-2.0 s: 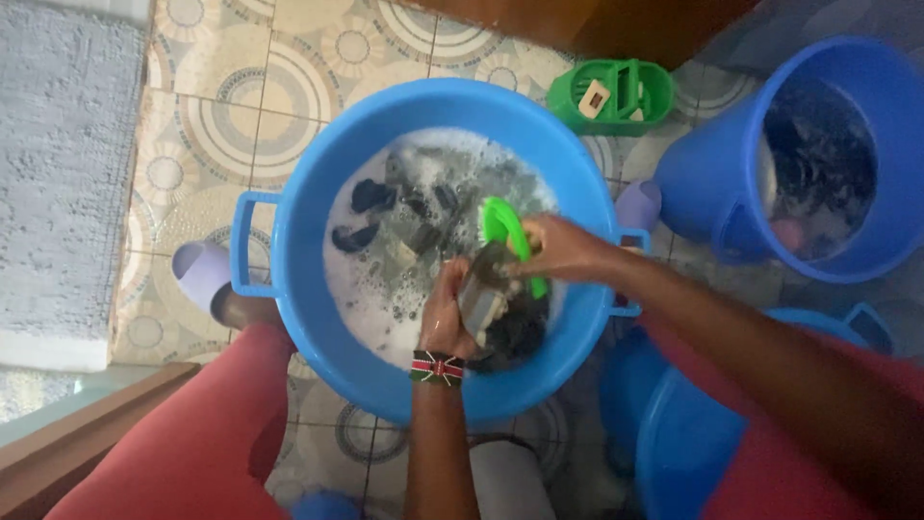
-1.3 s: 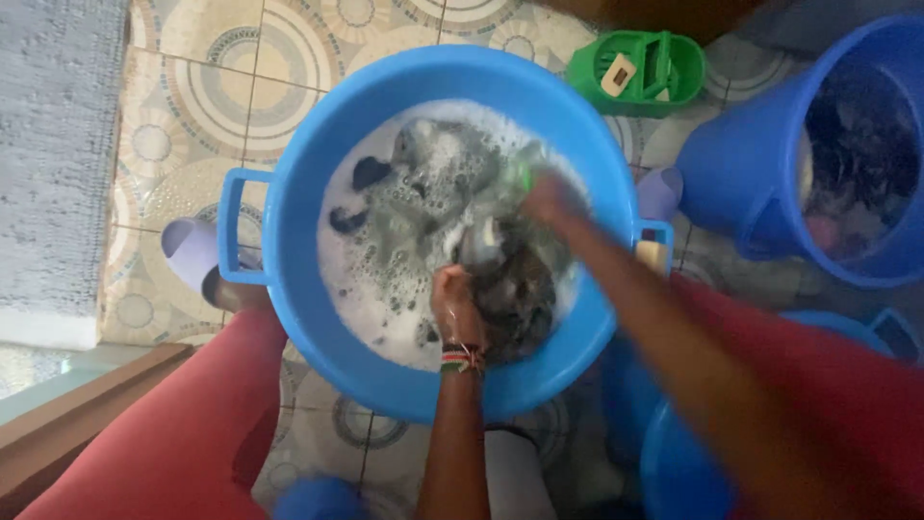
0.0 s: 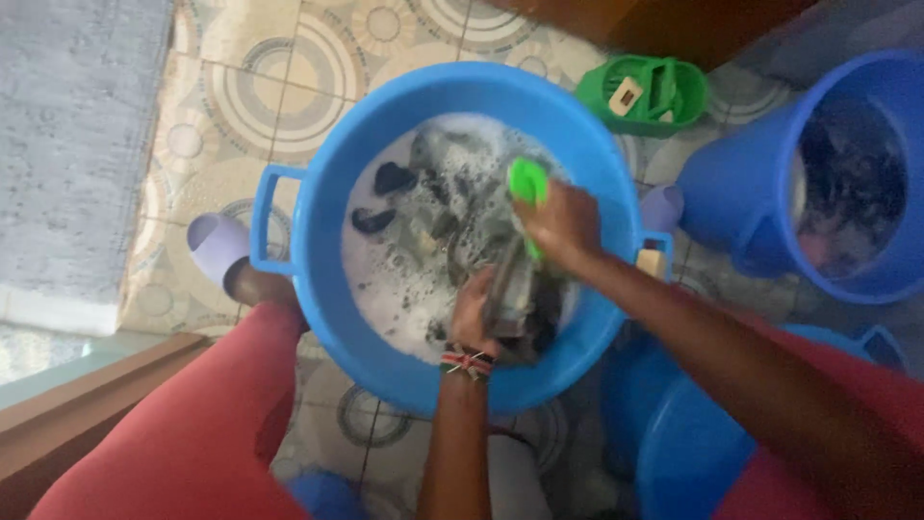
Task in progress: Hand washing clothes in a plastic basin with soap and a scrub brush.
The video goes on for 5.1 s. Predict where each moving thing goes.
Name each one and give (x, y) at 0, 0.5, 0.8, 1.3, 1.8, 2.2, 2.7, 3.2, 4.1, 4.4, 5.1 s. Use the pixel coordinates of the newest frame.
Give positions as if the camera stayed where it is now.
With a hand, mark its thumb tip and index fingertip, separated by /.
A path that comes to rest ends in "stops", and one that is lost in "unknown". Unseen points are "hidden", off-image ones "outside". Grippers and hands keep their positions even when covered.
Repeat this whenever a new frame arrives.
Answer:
green scrub brush: (530, 202) (532, 193) (524, 273) (515, 241) (505, 204) (509, 202) (538, 222) (508, 245) (535, 214) (524, 255) (523, 200)
olive garment with beige patches: (510, 292) (489, 235) (472, 226) (489, 233) (462, 264) (492, 272) (492, 269) (483, 281) (494, 274) (493, 280) (486, 277)
left hand: (483, 267)/(503, 256) (470, 281)/(472, 278) (467, 281)/(463, 275) (445, 276)/(457, 267) (456, 257)/(486, 247) (466, 264)/(495, 265) (454, 260)/(476, 253) (516, 289)/(506, 260) (446, 267)/(463, 265) (537, 317)/(511, 267) (459, 270)/(465, 266)
right hand: (512, 211)/(539, 205) (522, 209)/(534, 211) (519, 285)/(533, 275) (543, 241)/(553, 230) (472, 295)/(492, 280) (494, 206)/(518, 214) (519, 214)/(535, 216) (484, 264)/(500, 260) (522, 238)/(541, 231) (512, 256)/(534, 261) (510, 200)/(529, 191)

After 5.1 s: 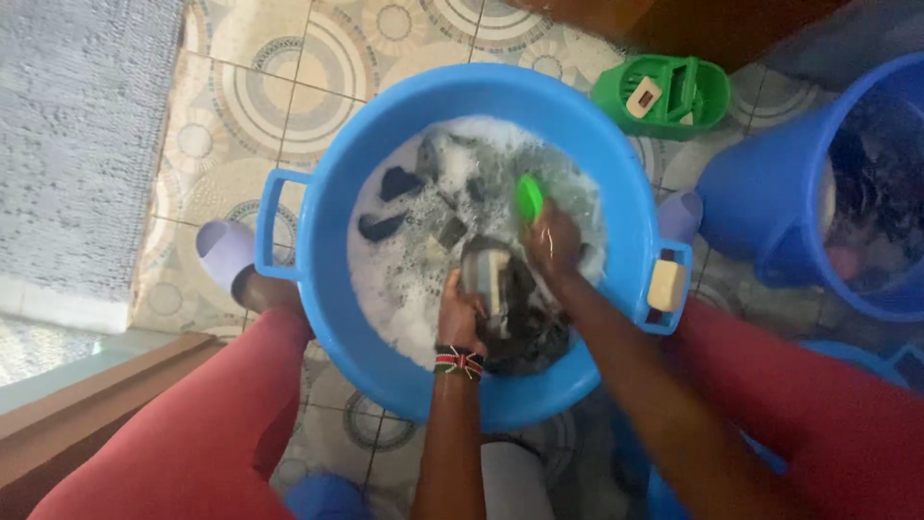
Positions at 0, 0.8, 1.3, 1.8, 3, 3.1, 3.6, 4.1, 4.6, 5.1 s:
green scrub brush: (531, 207) (472, 341) (495, 308) (526, 263) (457, 195) (473, 158) (566, 207) (531, 248) (538, 245) (523, 274)
olive garment with beige patches: (492, 285) (489, 274) (483, 277) (479, 266) (477, 287) (458, 264) (494, 275) (480, 283) (483, 283) (481, 298)
left hand: (465, 277)/(472, 273) (505, 287)/(495, 265) (457, 270)/(462, 262) (495, 265)/(499, 263) (454, 303)/(435, 295) (420, 301)/(398, 292) (455, 314)/(454, 324) (472, 309)/(442, 300) (460, 314)/(456, 309) (469, 336)/(457, 327)
right hand: (518, 207)/(539, 198) (454, 321)/(480, 306) (516, 221)/(530, 209) (478, 340)/(493, 300) (494, 258)/(481, 236) (502, 225)/(484, 193) (557, 227)/(579, 214) (517, 269)/(538, 243) (526, 250)/(546, 232) (545, 255)/(556, 249)

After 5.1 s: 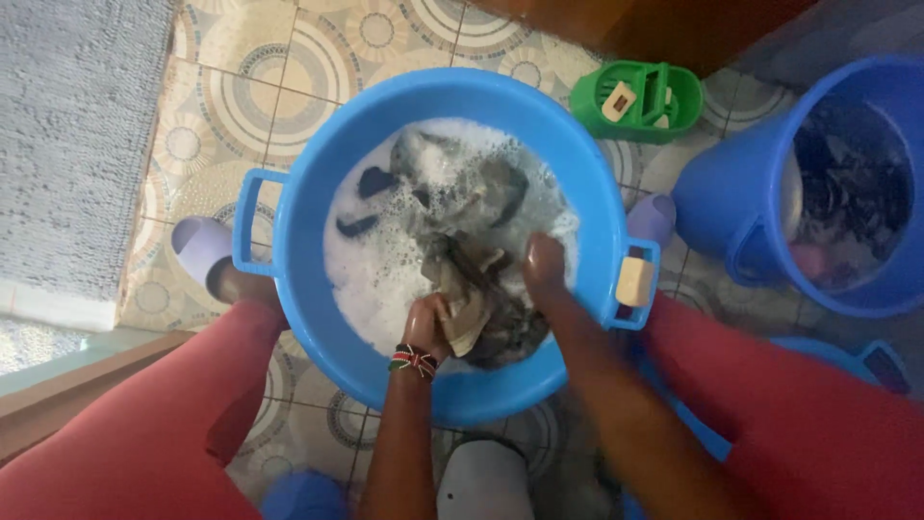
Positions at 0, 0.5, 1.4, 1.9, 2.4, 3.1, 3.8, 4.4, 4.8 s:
green scrub brush: (499, 263) (476, 298) (503, 265) (520, 245) (498, 358) (577, 276) (521, 266) (485, 313) (522, 281)
olive garment with beige patches: (462, 289) (452, 260) (444, 268) (467, 256) (475, 260) (517, 317) (464, 301) (410, 301) (438, 330)
left hand: (451, 326)/(438, 317) (425, 278)/(448, 272) (402, 272)/(433, 261) (497, 277)/(496, 250) (502, 284)/(493, 269) (513, 358)/(475, 299) (425, 303)/(438, 303) (393, 302)/(393, 313) (398, 316)/(386, 298)
right hand: (525, 247)/(536, 242) (468, 321)/(482, 318) (514, 231)/(526, 237) (497, 237)/(517, 244) (493, 319)/(508, 329) (554, 282)/(549, 292) (498, 272)/(510, 275) (451, 315)/(472, 311) (503, 264)/(504, 267)

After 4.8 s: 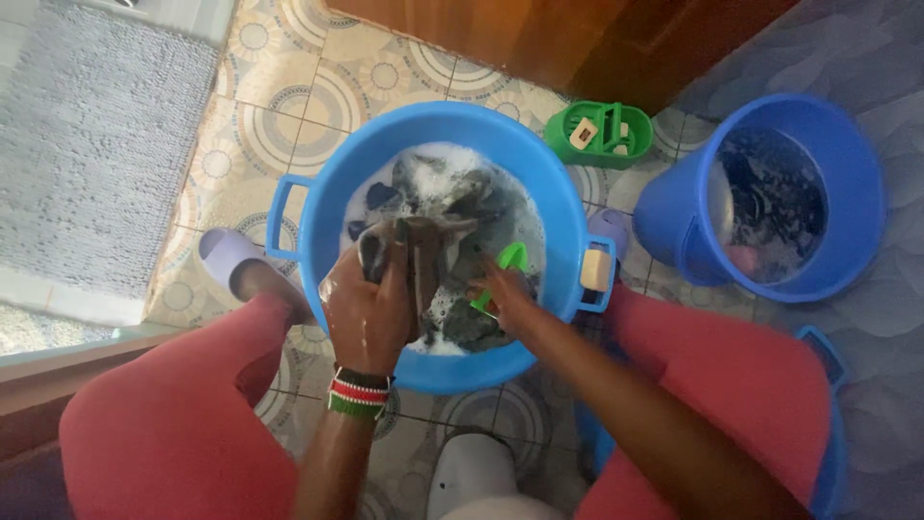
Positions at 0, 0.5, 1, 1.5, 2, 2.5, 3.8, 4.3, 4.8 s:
green scrub brush: (501, 274) (527, 236) (625, 150) (493, 175) (499, 231) (454, 333) (445, 240) (444, 267) (480, 230)
olive garment with beige patches: (422, 257) (488, 308) (579, 281) (447, 253) (447, 260) (448, 254) (451, 263) (457, 240) (457, 272)
left hand: (393, 241)/(385, 234) (550, 439)/(550, 406) (579, 508)/(556, 476) (405, 316)/(389, 315) (404, 313)/(400, 308) (421, 283)/(452, 285) (428, 263)/(435, 256) (441, 270)/(456, 264) (432, 269)/(430, 263)
right hand: (484, 257)/(487, 265) (512, 225)/(502, 247) (600, 161)/(605, 166) (489, 179)/(492, 184) (508, 236)/(512, 232) (442, 321)/(449, 284) (439, 248)/(458, 241) (427, 256)/(449, 262) (471, 234)/(484, 222)

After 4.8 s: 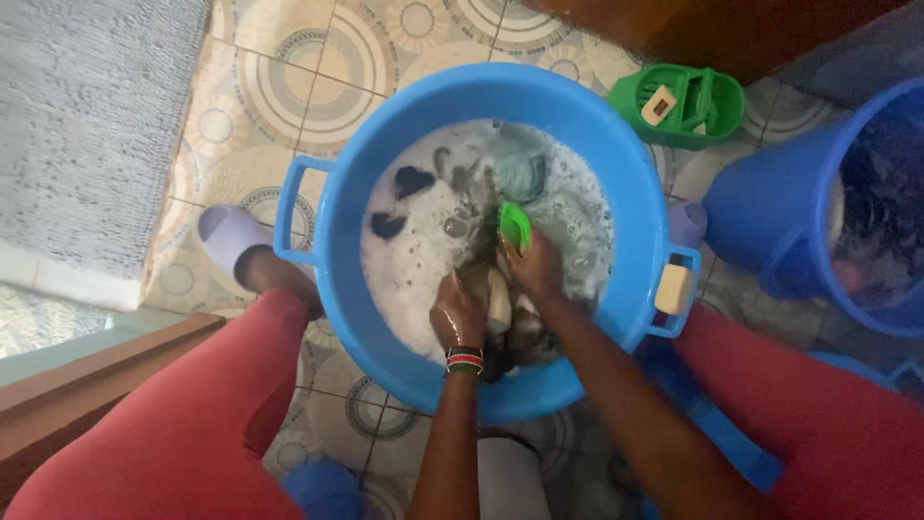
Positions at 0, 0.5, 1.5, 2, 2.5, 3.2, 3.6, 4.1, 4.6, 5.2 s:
green scrub brush: (514, 234) (497, 301) (492, 296) (502, 305) (512, 315) (475, 344) (541, 209) (500, 334) (487, 273) (494, 246)
olive garment with beige patches: (488, 286) (492, 258) (470, 257) (493, 297) (481, 249) (486, 275) (489, 289) (491, 259) (485, 290) (486, 303)
left hand: (460, 283)/(457, 274) (466, 285)/(465, 281) (471, 277)/(491, 271) (487, 350)/(473, 283) (522, 307)/(513, 282) (496, 294)/(488, 269) (456, 273)/(484, 259) (470, 283)/(485, 269) (469, 281)/(484, 260) (466, 284)/(489, 276)
right hand: (505, 239)/(518, 224) (477, 286)/(503, 303) (477, 286)/(501, 296) (534, 236)/(537, 242) (499, 292)/(521, 282) (479, 287)/(504, 294) (527, 214)/(553, 210) (488, 292)/(505, 268) (472, 279)/(476, 264) (476, 245)/(498, 245)

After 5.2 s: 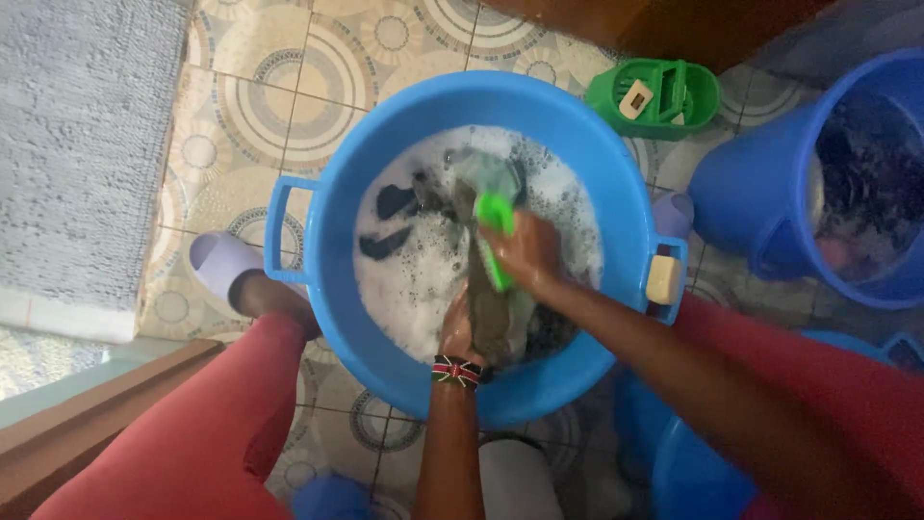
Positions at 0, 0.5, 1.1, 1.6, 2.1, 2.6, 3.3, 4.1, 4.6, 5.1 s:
green scrub brush: (495, 238) (537, 253) (472, 349) (478, 313) (484, 275) (494, 296) (515, 263) (539, 227) (537, 247) (493, 335)
olive garment with beige patches: (491, 296) (484, 287) (482, 269) (458, 276) (477, 301) (477, 241) (481, 279) (488, 291) (476, 284) (481, 272)
left hand: (470, 279)/(493, 269) (440, 287)/(460, 270) (461, 282)/(482, 275) (440, 308)/(436, 298) (484, 291)/(476, 274) (484, 282)/(487, 269) (438, 281)/(465, 273) (462, 284)/(477, 273) (449, 294)/(444, 284) (513, 307)/(501, 283)
right hand: (477, 238)/(500, 237) (524, 246)/(537, 236) (457, 355)/(476, 342) (540, 244)/(540, 232) (465, 277)/(485, 275) (483, 301)/(499, 288) (530, 231)/(536, 229) (523, 224)/(548, 227) (520, 240)/(540, 238) (478, 323)/(502, 308)

